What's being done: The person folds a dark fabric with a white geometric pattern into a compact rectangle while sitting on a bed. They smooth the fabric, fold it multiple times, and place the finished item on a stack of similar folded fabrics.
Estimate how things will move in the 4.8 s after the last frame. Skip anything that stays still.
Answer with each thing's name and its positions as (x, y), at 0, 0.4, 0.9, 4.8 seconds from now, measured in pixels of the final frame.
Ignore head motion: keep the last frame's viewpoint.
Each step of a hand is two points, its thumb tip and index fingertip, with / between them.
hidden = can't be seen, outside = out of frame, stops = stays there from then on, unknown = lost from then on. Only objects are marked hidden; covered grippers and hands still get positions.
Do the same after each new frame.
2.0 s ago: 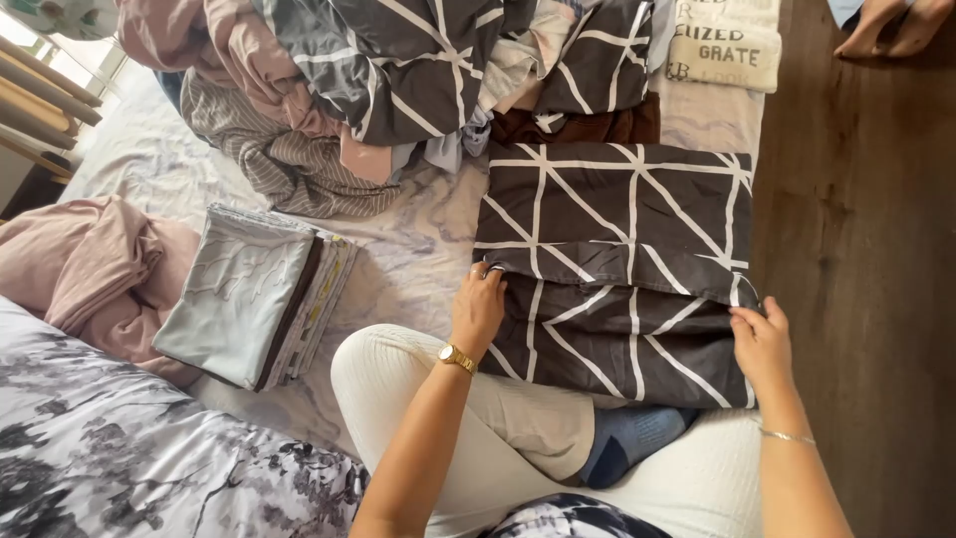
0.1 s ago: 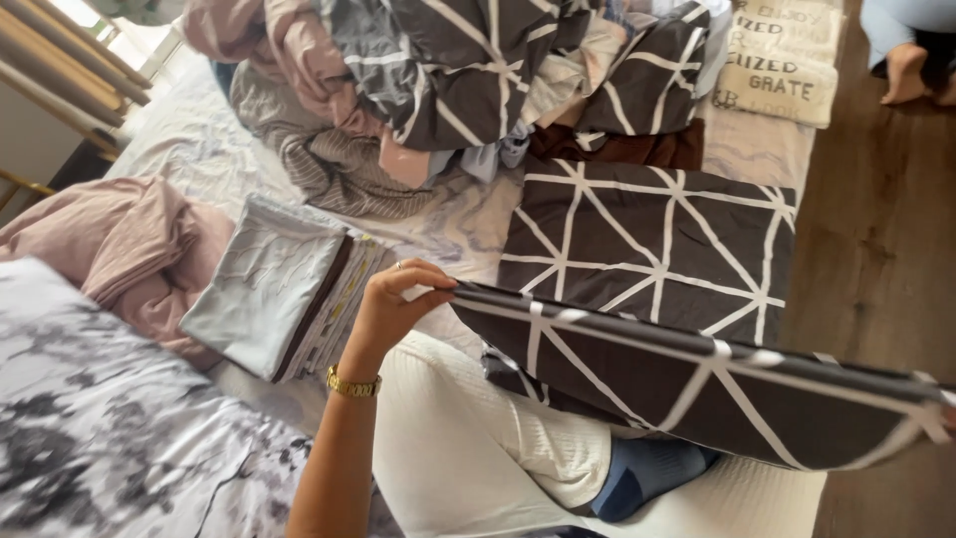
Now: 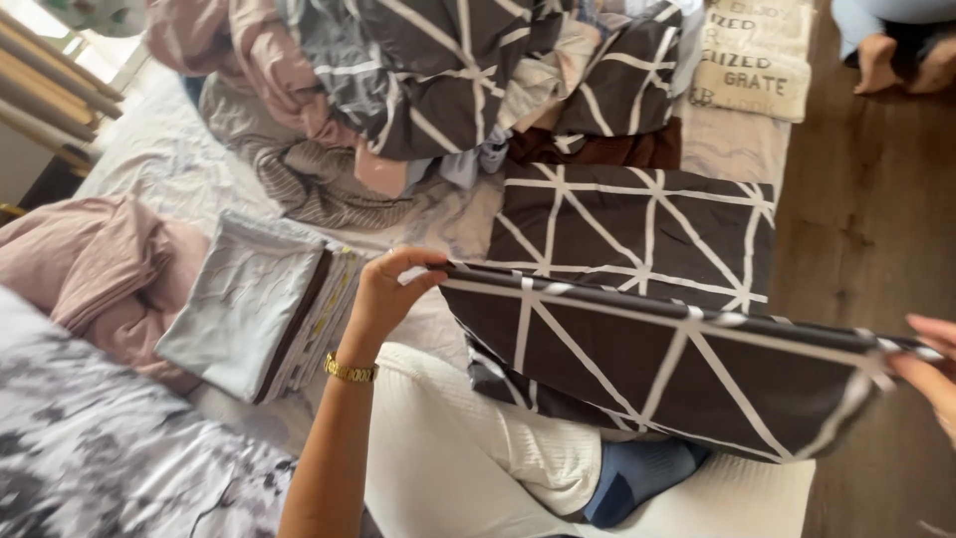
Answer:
dark fabric with white geometric lines: (635, 314) (629, 300) (625, 294) (622, 400)
left hand: (445, 277)/(442, 256) (495, 181)/(498, 179) (506, 180)/(508, 180) (293, 316)/(233, 230)

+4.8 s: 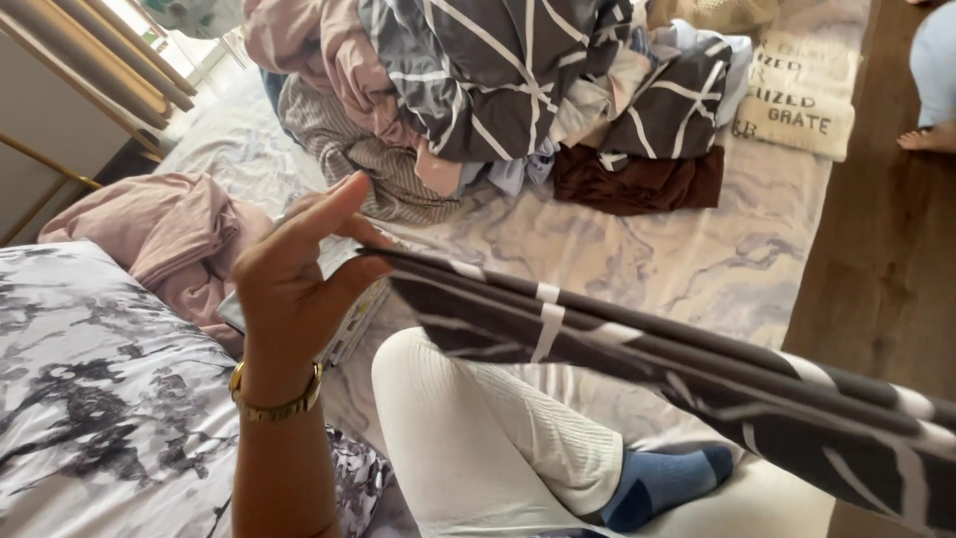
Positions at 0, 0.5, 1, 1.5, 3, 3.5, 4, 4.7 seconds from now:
dark fabric with white geometric lines: (672, 366) (711, 274) (669, 323) (658, 339) (684, 469) (745, 188) (678, 334) (655, 352)
left hand: (387, 268)/(354, 187) (484, 104)/(492, 98) (482, 366)/(486, 362) (545, 404)/(566, 396) (504, 336)/(470, 274) outside/(569, 2) (529, 435)/(542, 420) (538, 444)/(539, 435)

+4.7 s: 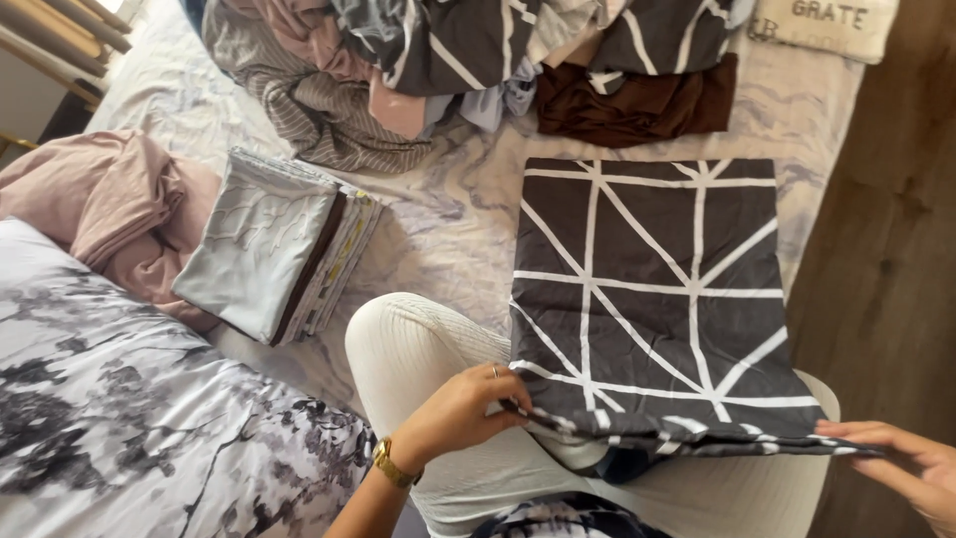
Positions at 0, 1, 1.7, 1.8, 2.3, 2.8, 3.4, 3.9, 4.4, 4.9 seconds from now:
dark fabric with white geometric lines: (654, 306) (653, 249) stops
left hand: (525, 419)/(526, 410) (532, 170)/(531, 181) (600, 223)/(588, 183) (602, 223)/(587, 181) (610, 228)/(609, 191) (602, 253)/(589, 218) (577, 234)/(561, 199) (564, 217)/(558, 188) (552, 190)/(544, 153) (553, 189)/(549, 179)
right hand: (858, 463)/(840, 452) (774, 178)/(774, 187) (626, 210)/(641, 172) (665, 206)/(682, 168) (686, 214)/(701, 175) (667, 266)/(684, 231) (690, 254)/(710, 214) (661, 206)/(676, 170) (746, 195)/(741, 170) (756, 206)/(748, 189)

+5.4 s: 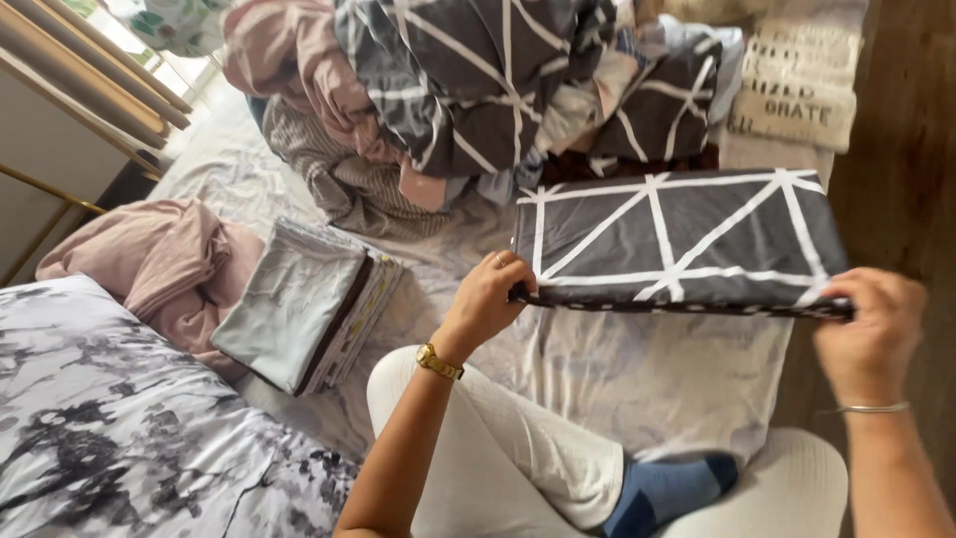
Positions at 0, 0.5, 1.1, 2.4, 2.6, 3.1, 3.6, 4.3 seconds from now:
dark fabric with white geometric lines: (675, 244) (635, 304) stops
left hand: (521, 292)/(529, 291) (529, 357)/(530, 342) (585, 317)/(575, 294) (563, 305)/(537, 277) (566, 307)/(540, 279) (622, 317)/(609, 289) (553, 285)/(531, 264) (574, 277)/(562, 241)
right hand: (846, 305)/(827, 294) (742, 393)/(740, 368) (712, 349)/(711, 340) (690, 327)/(723, 293) (603, 319)/(623, 284) (610, 329)/(617, 293) (598, 325)/(616, 292) (568, 280)/(575, 256)

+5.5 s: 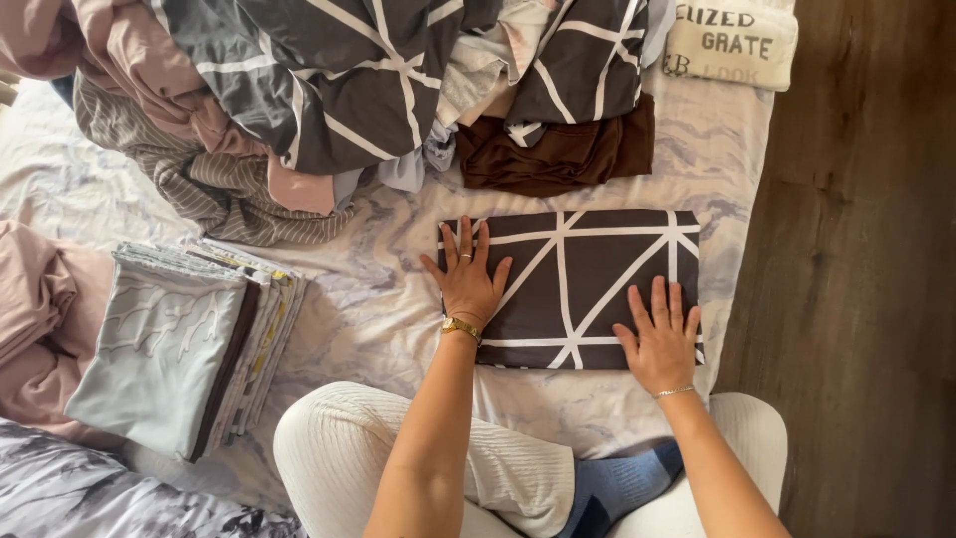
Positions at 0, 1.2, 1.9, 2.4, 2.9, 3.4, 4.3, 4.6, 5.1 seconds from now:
left hand: (510, 260)/(484, 223) (464, 322)/(457, 300) (467, 333)/(466, 330) (455, 321)/(449, 300) (510, 314)/(482, 282) (521, 312)/(503, 276) (505, 299)/(474, 267) (506, 303)/(474, 268) (558, 257)/(542, 224)
right hand: (614, 328)/(630, 287) (622, 314)/(643, 274) (621, 311)/(644, 272) (622, 311)/(644, 272) (621, 308)/(643, 274) (512, 305)/(509, 274) (664, 315)/(692, 284) (559, 296)/(573, 249) (553, 303)/(561, 262)

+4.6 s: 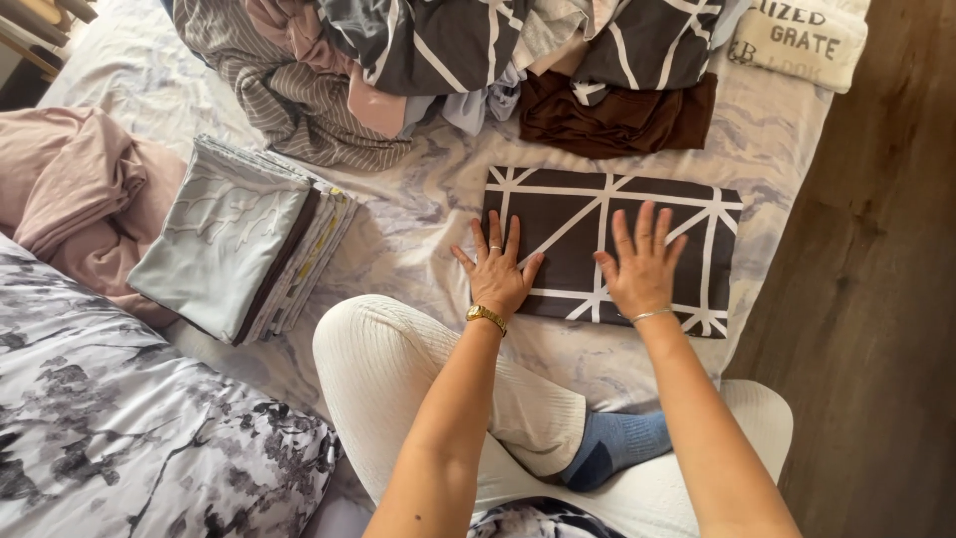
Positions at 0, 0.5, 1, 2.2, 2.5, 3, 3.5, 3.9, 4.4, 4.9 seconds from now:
left hand: (542, 254)/(516, 218) (600, 216)/(589, 184) (511, 189)/(491, 161) (553, 251)/(529, 215) stops
right hand: (595, 254)/(616, 210) (586, 263)/(601, 224) (582, 260)/(599, 223) (619, 259)/(646, 220) (552, 253)/(555, 217) (667, 211)/(699, 179) (644, 218)/(658, 186) (572, 255)/(589, 214) (712, 295)/(744, 277) (565, 278)/(573, 244)

